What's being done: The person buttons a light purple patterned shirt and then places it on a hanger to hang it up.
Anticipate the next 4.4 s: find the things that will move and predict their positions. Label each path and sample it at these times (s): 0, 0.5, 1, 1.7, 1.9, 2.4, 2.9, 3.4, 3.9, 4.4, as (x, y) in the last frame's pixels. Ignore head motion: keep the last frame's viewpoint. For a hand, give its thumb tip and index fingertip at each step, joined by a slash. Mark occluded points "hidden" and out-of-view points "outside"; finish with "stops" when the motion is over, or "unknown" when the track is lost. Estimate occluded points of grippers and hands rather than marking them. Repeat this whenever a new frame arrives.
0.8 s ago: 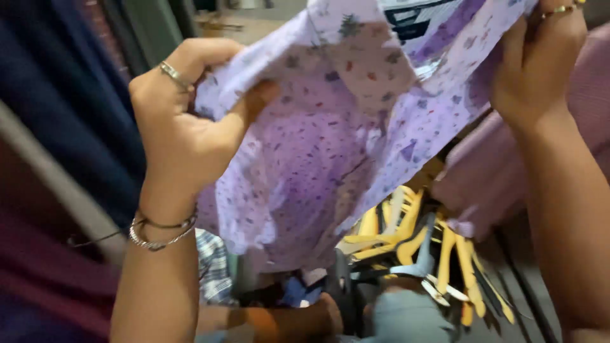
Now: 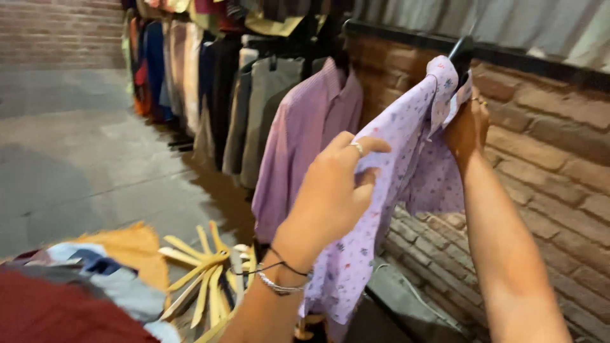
light purple patterned shirt on black hanger: (396, 181) (414, 213) (397, 191) (327, 156) (324, 148) (214, 284) stops
left hand: (370, 175)/(388, 158) (375, 240)/(384, 226) (372, 230)/(375, 213) (311, 203)/(316, 197) (310, 203)/(315, 198) (205, 243)/(201, 240) outside outside outside outside
right hand: (450, 101)/(458, 87) (473, 130)/(479, 125) (451, 101)/(478, 99) (359, 108)/(361, 96) (358, 113)/(359, 102) (188, 230)/(179, 223) outside outside outside outside

